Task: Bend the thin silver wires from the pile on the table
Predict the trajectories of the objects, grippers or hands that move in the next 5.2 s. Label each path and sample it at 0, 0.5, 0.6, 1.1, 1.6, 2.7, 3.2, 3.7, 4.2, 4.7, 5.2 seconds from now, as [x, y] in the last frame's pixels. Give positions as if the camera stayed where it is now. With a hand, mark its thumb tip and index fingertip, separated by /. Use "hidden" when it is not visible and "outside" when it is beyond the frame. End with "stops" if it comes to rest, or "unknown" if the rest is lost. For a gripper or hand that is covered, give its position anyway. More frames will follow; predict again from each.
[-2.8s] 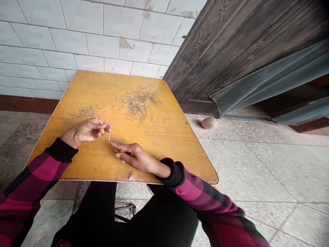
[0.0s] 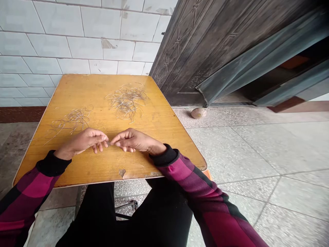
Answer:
thin silver wire: [106, 143] [105, 140] [104, 140] [110, 149] [110, 142] [109, 136] [108, 131] [108, 130] [111, 135] [115, 140] [115, 139]
left hand: [108, 140]/[108, 142] [109, 135]/[107, 140] [109, 137]/[106, 143] [112, 146]/[106, 153] [110, 137]/[107, 144] [109, 132]/[106, 138] [105, 127]/[102, 132] [105, 128]/[102, 133] [110, 130]/[107, 136] [115, 133]/[112, 139] [115, 133]/[113, 138]
right hand: [116, 145]/[110, 144] [114, 141]/[111, 142] [113, 144]/[110, 145] [118, 149]/[115, 151] [117, 137]/[121, 139] [114, 135]/[117, 141] [116, 130]/[117, 131] [119, 142]/[116, 144] [120, 143]/[120, 149] [123, 150]/[123, 152] [115, 153]/[120, 148]

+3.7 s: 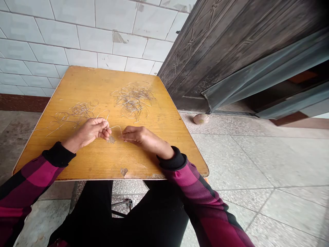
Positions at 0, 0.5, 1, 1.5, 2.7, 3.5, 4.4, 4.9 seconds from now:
thin silver wire: [113, 127] [116, 132] [119, 138] [118, 137] [119, 134] [117, 135] [115, 140] [115, 141]
left hand: [111, 124]/[107, 129] [116, 127]/[112, 133] [120, 131]/[117, 137] [120, 130]/[117, 136] [116, 130]/[116, 129] [116, 134]/[118, 126] stops
right hand: [123, 140]/[120, 142] [124, 141]/[123, 147] [126, 148]/[126, 151] [117, 150]/[123, 147] [122, 134]/[123, 136] [120, 137]/[121, 140] [118, 152]/[116, 155] [119, 156]/[115, 154]

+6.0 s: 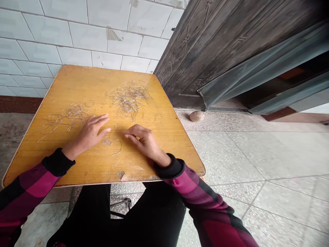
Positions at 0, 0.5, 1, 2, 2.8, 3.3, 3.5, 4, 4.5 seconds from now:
thin silver wire: hidden hidden hidden hidden [106, 118] [126, 134] [129, 137] [127, 137] [117, 140]
left hand: [108, 128]/[110, 119] [70, 107]/[71, 106] [65, 110]/[65, 113] [83, 108]/[87, 109] [97, 112]/[100, 112] [103, 127]/[106, 122] [106, 135]/[110, 138] [102, 135]/[105, 136] [100, 126]/[101, 125]
right hand: [126, 136]/[123, 136] [122, 140]/[123, 140] [119, 137]/[121, 139] [128, 116]/[128, 119] [113, 120]/[110, 120] [119, 125]/[120, 129] [121, 131]/[121, 133] [123, 132]/[113, 128] [115, 138]/[107, 126]

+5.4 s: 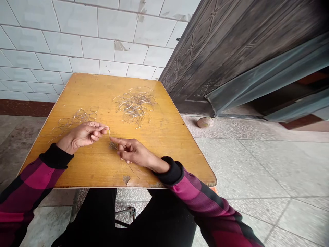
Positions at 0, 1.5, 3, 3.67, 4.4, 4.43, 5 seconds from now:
thin silver wire: [116, 147] [109, 157] [113, 152] [115, 150] [118, 148] [118, 148] [119, 142]
left hand: [104, 130]/[104, 128] [108, 142]/[112, 145] [112, 138]/[114, 140] [114, 136]/[113, 138] [118, 149]/[119, 140] [118, 148]/[119, 140] [115, 142]/[118, 133]
right hand: [118, 155]/[107, 139] [123, 165]/[107, 160] [124, 159]/[110, 153] [123, 157]/[113, 155] [124, 150]/[122, 153] [125, 149]/[123, 152] [128, 139]/[129, 142]

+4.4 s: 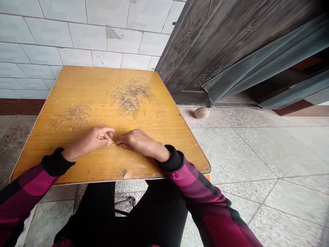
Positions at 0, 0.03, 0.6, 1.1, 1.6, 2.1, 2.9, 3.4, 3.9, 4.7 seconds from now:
thin silver wire: [114, 143] [114, 143] [115, 137] [114, 132] [111, 126] [110, 124] [114, 128] [116, 132] [113, 133] [114, 134]
left hand: [113, 143]/[115, 135] [113, 143]/[115, 134] [110, 137]/[113, 128] [108, 133]/[111, 123] [103, 126]/[104, 116] [102, 124]/[101, 114] [108, 128]/[109, 118] [110, 130]/[111, 121] stops
right hand: [120, 144]/[119, 147] [120, 143]/[119, 146] [124, 133]/[125, 136] [119, 133]/[122, 138] [118, 128]/[118, 131] [120, 136]/[116, 136] [113, 143]/[122, 143] [109, 145]/[123, 142] [116, 133]/[116, 133] [118, 132]/[115, 135]

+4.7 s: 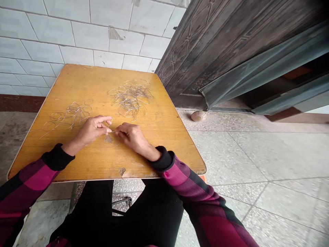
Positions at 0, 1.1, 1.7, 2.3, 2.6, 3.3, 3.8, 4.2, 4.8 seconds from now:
left hand: [110, 130]/[113, 121] [113, 129]/[111, 134] [116, 140]/[114, 145] [114, 134]/[114, 138] [110, 128]/[111, 130] [108, 125]/[107, 128] [110, 127]/[109, 129] [109, 133]/[111, 135] [108, 130]/[107, 133]
right hand: [119, 132]/[115, 134] [118, 132]/[117, 136] [117, 125]/[121, 131] [120, 120]/[122, 126] [116, 138]/[113, 136] [108, 142]/[111, 134] [111, 145]/[110, 148] [111, 147]/[107, 148] [118, 142]/[114, 141]

